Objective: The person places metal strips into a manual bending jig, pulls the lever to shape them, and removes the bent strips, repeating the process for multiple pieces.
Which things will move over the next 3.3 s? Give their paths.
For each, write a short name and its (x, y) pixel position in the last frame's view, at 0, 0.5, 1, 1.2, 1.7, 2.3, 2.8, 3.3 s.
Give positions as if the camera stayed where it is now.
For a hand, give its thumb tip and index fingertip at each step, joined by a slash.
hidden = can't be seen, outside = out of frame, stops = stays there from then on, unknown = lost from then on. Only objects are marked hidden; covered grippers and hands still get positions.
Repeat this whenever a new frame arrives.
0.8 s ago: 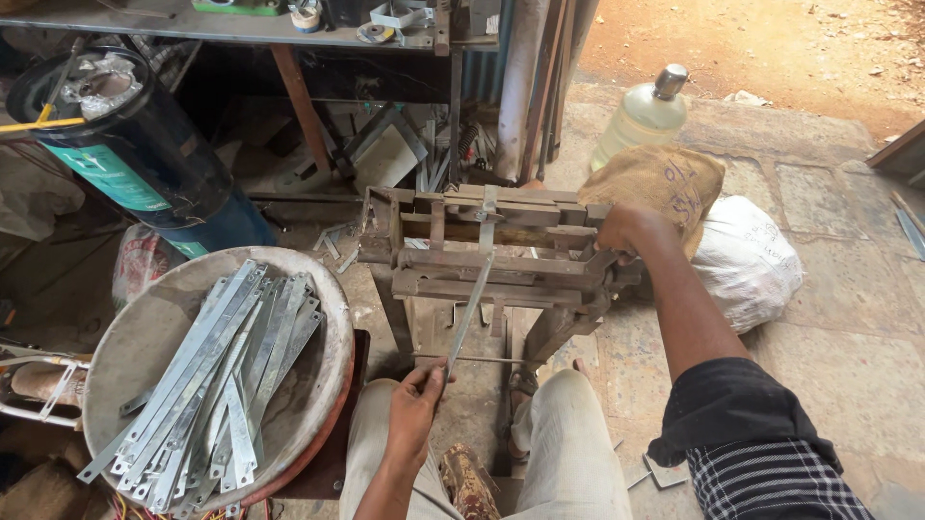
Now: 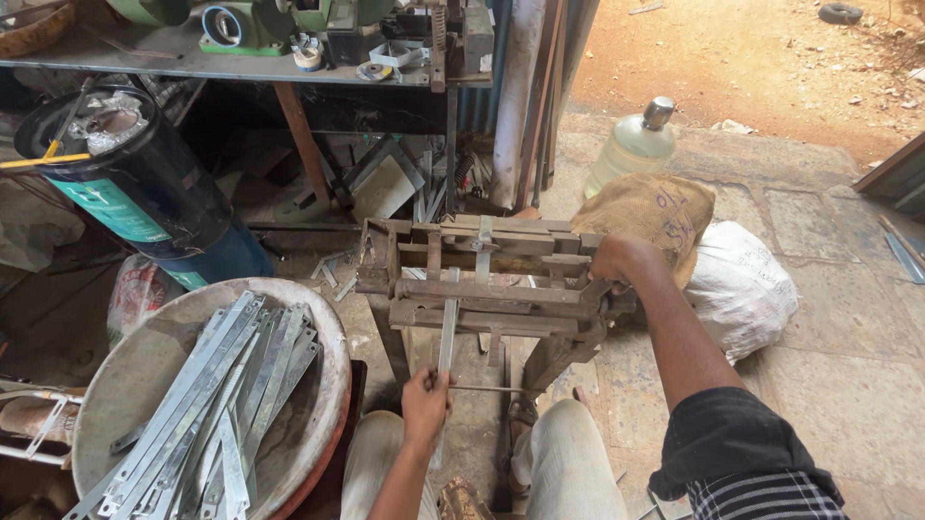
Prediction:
flat galvanized metal strip: (445, 361) (446, 329) (447, 330) (446, 329) (445, 337) (448, 327) (414, 392) (449, 374)
steel bending jig lever: (596, 287) (597, 288) (597, 289) (594, 290) (592, 330) (598, 297) stops
left hand: (446, 373)/(452, 378) (449, 334)/(457, 338) (448, 323)/(458, 332) (447, 324)/(457, 331) (443, 324)/(454, 334) (446, 334)/(451, 306) (432, 403)/(423, 383) (441, 402)/(455, 406)
right hand: (592, 275)/(607, 284) (594, 275)/(608, 283) (593, 274)/(607, 282) (593, 275)/(607, 284) (586, 351)/(610, 332) (591, 283)/(612, 289) (590, 273)/(611, 287) (591, 273)/(610, 287)

